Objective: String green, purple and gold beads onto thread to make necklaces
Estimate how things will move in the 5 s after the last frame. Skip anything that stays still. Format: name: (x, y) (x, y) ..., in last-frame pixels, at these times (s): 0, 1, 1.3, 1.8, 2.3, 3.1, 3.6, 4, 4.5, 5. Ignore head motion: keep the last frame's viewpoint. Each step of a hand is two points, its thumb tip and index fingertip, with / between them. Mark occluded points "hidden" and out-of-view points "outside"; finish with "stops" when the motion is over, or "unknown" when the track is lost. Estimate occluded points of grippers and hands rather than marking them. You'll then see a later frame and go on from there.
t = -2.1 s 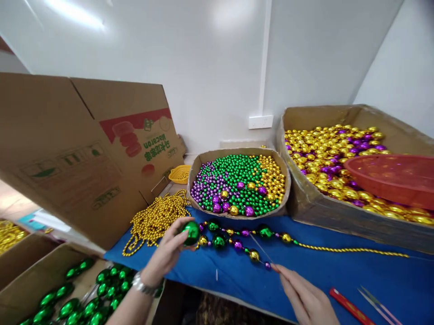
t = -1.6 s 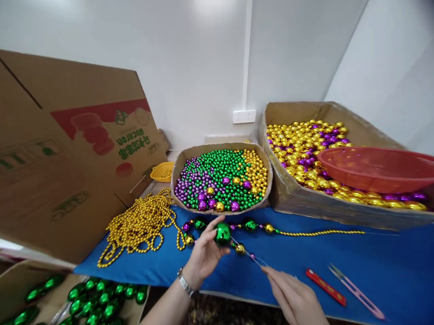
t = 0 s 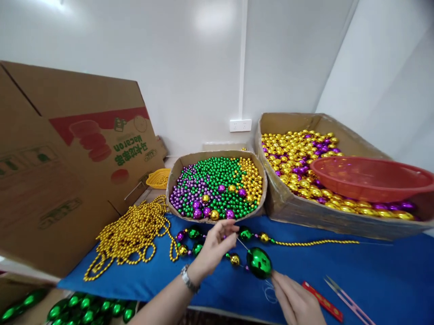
long beading needle: (244, 246) (269, 230) (263, 226) (260, 233) (259, 234) (258, 235) (258, 236) (259, 242) (260, 246) (259, 229)
large green bead: (259, 263) (297, 248) (292, 244) (285, 249) (285, 280) stops
medium purple bead: hidden hidden hidden hidden (231, 215) (236, 214) (238, 217) (240, 223) (243, 228) (272, 246)
left hand: (237, 236)/(237, 222) (259, 186)/(262, 185) (252, 208)/(253, 206) (251, 217)/(254, 216) (258, 243)/(257, 246) (239, 220)/(242, 215) (239, 215)/(242, 211) (245, 225)/(245, 212) (249, 230)/(244, 217) (233, 206)/(235, 206)
right hand: (277, 285)/(264, 273) (298, 276)/(287, 261) (292, 269)/(282, 257) (291, 272)/(281, 261) (288, 272)/(276, 258) (278, 258)/(270, 255) (281, 262)/(270, 253) (280, 263)/(271, 252) (278, 265)/(270, 254) (286, 262)/(277, 252)

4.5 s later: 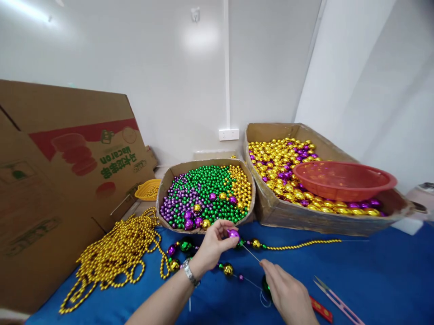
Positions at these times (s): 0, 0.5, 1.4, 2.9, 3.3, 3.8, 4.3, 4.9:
long beading needle: (252, 254) (249, 236) (245, 238) (243, 235) (243, 235) hidden hidden (243, 228)
small gold bead: hidden hidden hidden hidden hidden hidden (280, 304) (269, 301)
medium purple bead: (233, 236) (262, 252) (257, 252) (260, 252) (260, 253) (259, 254) (258, 257) (268, 259)
small green bead: hidden hidden (232, 223) (250, 240) (249, 241) (248, 243) (248, 245) (260, 248)
medium gold bead: hidden hidden hidden (230, 222) (230, 223) (236, 231) (239, 237) (252, 237)
left hand: (239, 237)/(234, 225) (223, 214)/(226, 214) (232, 221)/(237, 219) (228, 221)/(232, 215) (229, 220)/(235, 215) (239, 231)/(237, 223) (243, 237)/(239, 230) (172, 201)/(173, 202)
right hand: (269, 271)/(261, 261) (275, 267)/(267, 257) (272, 269)/(263, 259) (274, 268)/(264, 257) (273, 269)/(265, 258) (272, 266)/(264, 260) (268, 264)/(263, 257) (274, 263)/(271, 252)

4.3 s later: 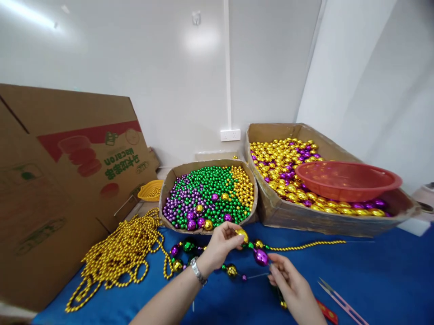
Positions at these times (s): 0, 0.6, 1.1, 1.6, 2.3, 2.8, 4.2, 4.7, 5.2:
long beading needle: hidden (245, 228) (236, 231) (236, 232) (264, 235) (293, 238) (323, 228) (336, 235) (261, 245)
large green bead: hidden (270, 282) (274, 288) (272, 284) (277, 286) (211, 273) stops
small gold bead: (283, 304) (272, 302) (273, 304) (274, 303) (277, 303) (223, 281) stops
medium purple bead: (261, 257) (271, 259) (264, 259) (266, 261) (279, 260) (232, 281) stops
small green bead: (251, 246) (263, 248) (255, 249) (255, 250) hidden hidden (242, 281) stops
medium gold bead: (242, 237) (255, 237) (245, 240) (245, 241) (266, 245) (304, 288) (251, 281) stops
small purple bead: hidden hidden (201, 208) (227, 225) (261, 238) hidden (263, 280) stops
left hand: (246, 237)/(242, 230) (174, 201)/(176, 202) (200, 206)/(202, 205) (226, 222)/(228, 224) (262, 234)/(262, 235) (294, 221)/(292, 224) unknown
right hand: (271, 264)/(266, 258) (278, 263)/(274, 252) (272, 261)/(267, 253) (275, 264)/(270, 255) (283, 261)/(277, 253) (297, 260)/(287, 252) (311, 254)/(302, 251) (329, 251)/(318, 241) (276, 284)/(267, 270)

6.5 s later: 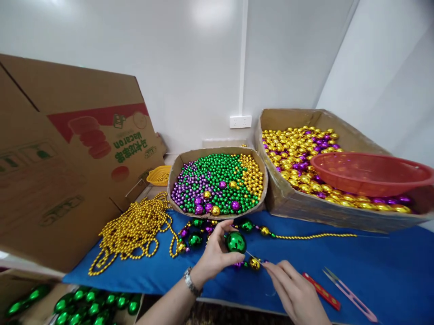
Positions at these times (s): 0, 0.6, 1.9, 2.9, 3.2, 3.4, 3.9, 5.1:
long beading needle: (253, 257) (246, 237) (272, 222) (264, 229) (264, 228) (264, 228) (264, 228) (262, 236)
large green bead: (235, 243) (261, 250) (290, 240) (277, 242) (275, 256) (284, 268) stops
small gold bead: hidden hidden hidden (269, 220) (272, 246) hidden hidden (292, 290)
medium purple bead: (235, 207) (235, 207) (235, 207) (235, 207) (235, 207) (235, 207) hidden (245, 209)
left hand: (245, 257)/(234, 222) (242, 230)/(237, 209) (256, 191)/(258, 189) (264, 223)/(259, 217) (269, 236)/(271, 239) (273, 232)/(277, 234) (245, 209)/(242, 202) (242, 204)/(242, 206)
right hand: (274, 272)/(262, 263) (281, 271)/(270, 261) (305, 263)/(295, 254) (291, 263)/(283, 252) (290, 264)/(283, 253) (285, 252)/(278, 239) (279, 254)/(272, 246) (279, 258)/(269, 249)

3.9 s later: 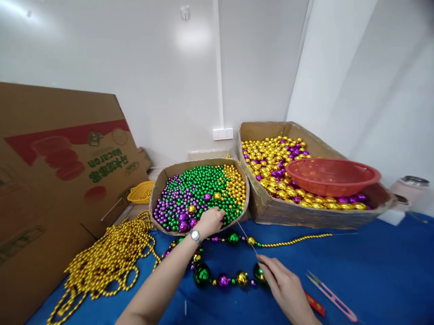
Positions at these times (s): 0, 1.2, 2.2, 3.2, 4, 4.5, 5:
long beading needle: (248, 239) (246, 249) (247, 232) (243, 236) (285, 244) (311, 249) (372, 266)
medium purple bead: hidden (227, 222) (259, 249) (254, 249) (275, 259) (276, 267) (271, 256)
left hand: (229, 222)/(226, 215) (223, 217)/(224, 219) (227, 220)/(230, 220) (230, 218)/(231, 217) (279, 247)/(281, 250) (290, 255)/(290, 260) (287, 245)/(283, 251)
right hand: (263, 266)/(257, 258) (262, 271)/(253, 262) (270, 265)/(263, 258) (266, 268)/(259, 259) (282, 263)/(277, 263) (331, 240)/(328, 243) (403, 258)/(405, 261)

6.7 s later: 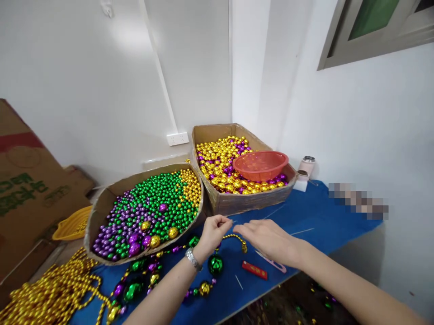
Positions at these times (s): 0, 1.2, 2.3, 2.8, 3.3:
multicolored bead necklace strand: (134, 291) (129, 296) (135, 298) (130, 281) (128, 282)
medium purple bead: (188, 295) (172, 314) (185, 324) (186, 320) (187, 317)
small green bead: (196, 292) (184, 305) (198, 317) (197, 313) hidden
medium gold bead: (205, 289) (195, 295) (207, 302) (207, 299) (203, 291)
large green bead: (215, 265) (208, 282) (215, 287) (211, 284) (209, 277)
medium purple bead: hidden (211, 259) (217, 269) (207, 269) hidden
left hand: (234, 221)/(232, 226) (231, 226)/(229, 230) (230, 243)/(227, 247) (226, 244)/(223, 249) (222, 253)/(230, 252)

